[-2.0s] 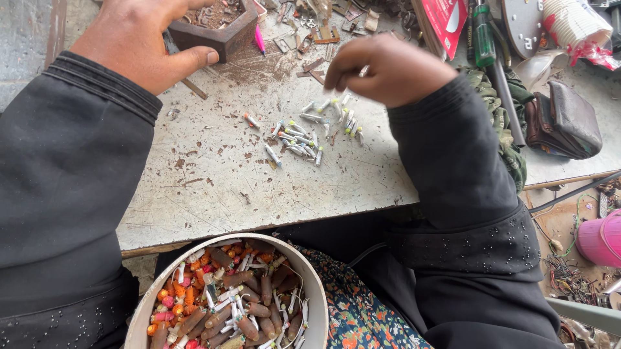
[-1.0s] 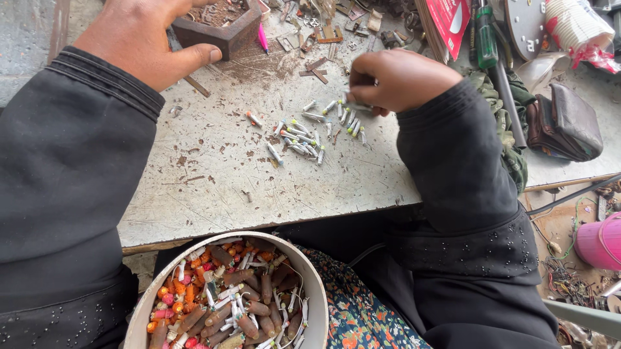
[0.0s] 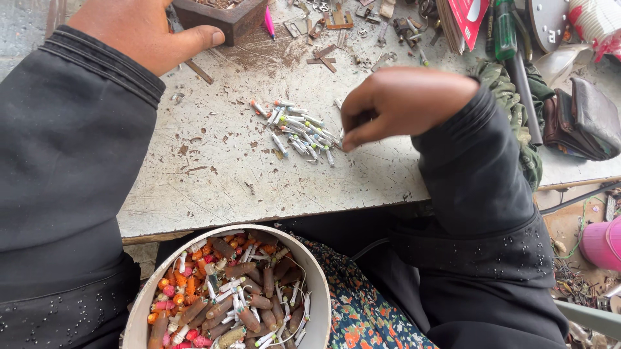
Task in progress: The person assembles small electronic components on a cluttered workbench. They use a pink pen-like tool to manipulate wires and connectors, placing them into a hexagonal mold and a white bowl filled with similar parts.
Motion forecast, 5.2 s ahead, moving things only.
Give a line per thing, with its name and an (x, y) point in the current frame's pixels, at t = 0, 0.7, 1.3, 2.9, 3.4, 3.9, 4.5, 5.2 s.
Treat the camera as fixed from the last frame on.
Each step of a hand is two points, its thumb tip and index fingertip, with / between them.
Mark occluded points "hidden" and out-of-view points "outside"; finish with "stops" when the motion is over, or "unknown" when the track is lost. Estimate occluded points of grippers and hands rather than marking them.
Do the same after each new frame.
bunch of small white sleeved components: (302, 132) (302, 132) (290, 130) (233, 328) stops
left hand: (219, 41)/(182, 12) (217, 41)/(174, 25) (218, 43)/(188, 26) unknown
right hand: (344, 147)/(347, 133) (335, 116)/(342, 87) (305, 127)/(297, 116) (274, 191)/(235, 159) (285, 132)/(272, 122) (271, 181)/(227, 162) (309, 155)/(282, 127) (291, 224)/(266, 210)

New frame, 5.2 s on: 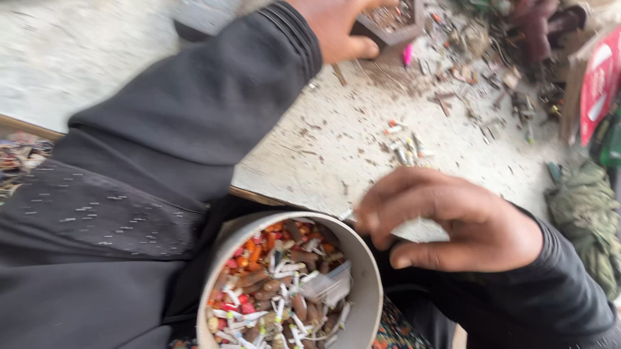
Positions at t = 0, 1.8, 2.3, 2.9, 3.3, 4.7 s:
left hand: (375, 47)/(378, 5) (371, 48)/(354, 27) (375, 47)/(349, 26) (378, 45)/outside (376, 45)/outside (369, 49)/(341, 22)
right hand: (410, 228)/(397, 207) (386, 213)/(380, 192) (408, 143)/(402, 130) (385, 168)/(364, 150) (390, 173)/(377, 155) (417, 176)/(435, 151)

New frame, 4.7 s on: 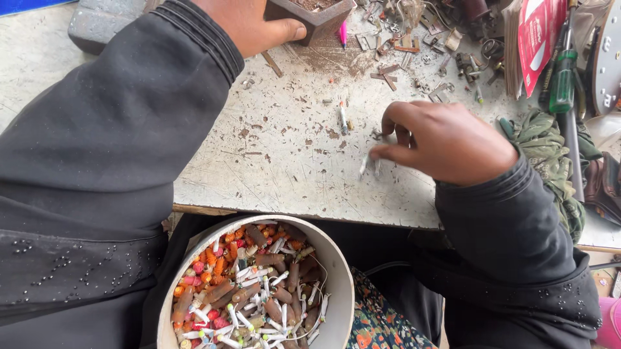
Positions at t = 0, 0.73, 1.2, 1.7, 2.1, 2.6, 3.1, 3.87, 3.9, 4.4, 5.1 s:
left hand: (302, 30)/(269, 6) (299, 31)/(270, 11) (300, 33)/(274, 5) (300, 35)/(277, 7) (303, 30)/outside (303, 29)/outside (302, 26)/outside (302, 23)/(282, 0) (301, 23)/outside (273, 12)/outside (226, 32)/(227, 7)
right hand: (367, 156)/(380, 129) (359, 173)/(348, 158) (348, 201)/(331, 177) (352, 169)/(344, 155) (348, 188)/(336, 175) (355, 171)/(344, 160) (336, 194)/(326, 167) (359, 193)/(343, 181) (367, 210)/(341, 193) (325, 160)/(297, 118) (360, 84)/(352, 59)

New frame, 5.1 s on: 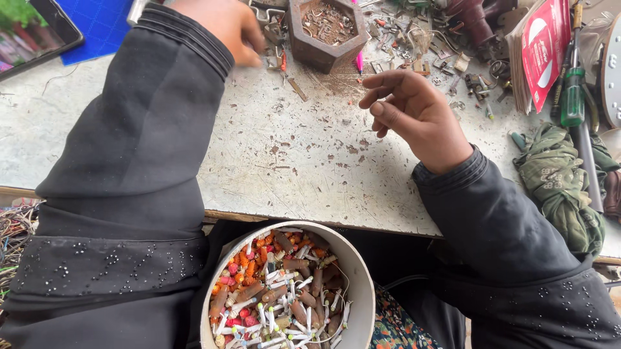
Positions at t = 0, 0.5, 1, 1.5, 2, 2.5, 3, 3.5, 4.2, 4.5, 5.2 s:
hexagonal metal mold: (327, 31) (327, 31) (327, 31) (331, 25) (331, 37) (329, 32) (323, 28) outside (370, 83) (348, 64) (325, 38)
pink pen: (358, 41) (358, 41) (358, 41) (358, 41) (358, 41) (358, 41) (358, 41) (358, 18) (374, 31) stops
small dark metal switch part: hidden hidden hidden hidden hidden hidden hidden hidden (499, 81) (472, 80) (446, 91)
left hand: (258, 64)/(258, 43) (305, 88)/(303, 66) (320, 56)/(330, 20) (322, 69)/(330, 39) (333, 74)/(310, 52) (338, 80)/outside (336, 66)/outside (340, 33)/outside (363, 133)/(383, 32) (345, 107)/(348, 13) (307, 49)/outside
right hand: (376, 105)/(368, 83) (362, 125)/(354, 111) (353, 112)/(340, 100) (454, 56)/(444, 43) (362, 116)/(349, 104) (357, 104)/(359, 81) (349, 94)/(334, 89) (369, 57)/(359, 49) (514, 86)/(503, 80) (475, 93)/(470, 82) (449, 93)/(441, 82)

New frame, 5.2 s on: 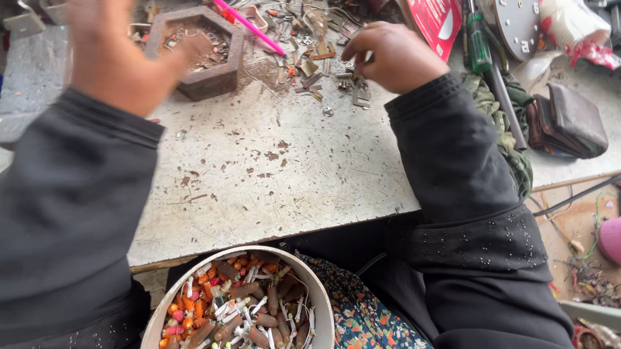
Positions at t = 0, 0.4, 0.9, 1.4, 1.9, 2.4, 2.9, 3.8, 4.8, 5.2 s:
small dark metal switch part: (357, 66) (356, 64) (357, 67) (345, 73) (338, 78) (284, 119) (282, 101) (260, 107) (264, 80) (258, 75)
left hand: (190, 57)/outside (184, 59)/(144, 38) (190, 55)/(155, 40) (197, 51)/(177, 26) (223, 57)/(217, 24) (263, 91)/(270, 68) (258, 113)/(270, 92) (257, 103)/(260, 87) (256, 79)/(265, 64) (252, 71)/(258, 57)
right hand: (360, 67)/(350, 58) (357, 74)/(353, 67) (363, 63)/(355, 55) (346, 78)/(345, 69) (337, 84)/(333, 73) (288, 125)/(279, 114) (298, 106)/(284, 92) (266, 118)/(261, 101) (269, 88)/(257, 67) (261, 95)/(243, 61)

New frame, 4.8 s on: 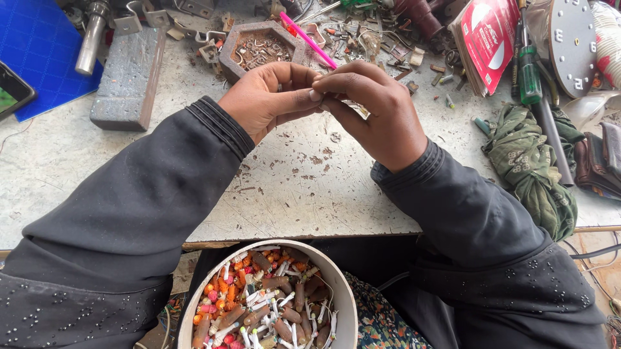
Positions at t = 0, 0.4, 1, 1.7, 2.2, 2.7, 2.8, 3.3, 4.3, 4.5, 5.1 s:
left hand: (313, 93)/(321, 81) (309, 86)/(315, 75) (255, 42)/(271, 28) (244, 42)/(251, 26) (255, 66)/(246, 62) (285, 61)/(277, 56) (285, 54)/(286, 44) (235, 47)/(236, 40) (242, 54)/(217, 34) (247, 48)/(220, 31) (264, 37)/(275, 31)
right hand: (326, 102)/(319, 83) (318, 108)/(309, 77) (352, 76)/(348, 59) (396, 125)/(397, 107) (391, 127)/(394, 103) (387, 125)/(397, 100) (388, 125)/(396, 99) (371, 98)/(371, 83) (354, 101)/(355, 93) stops

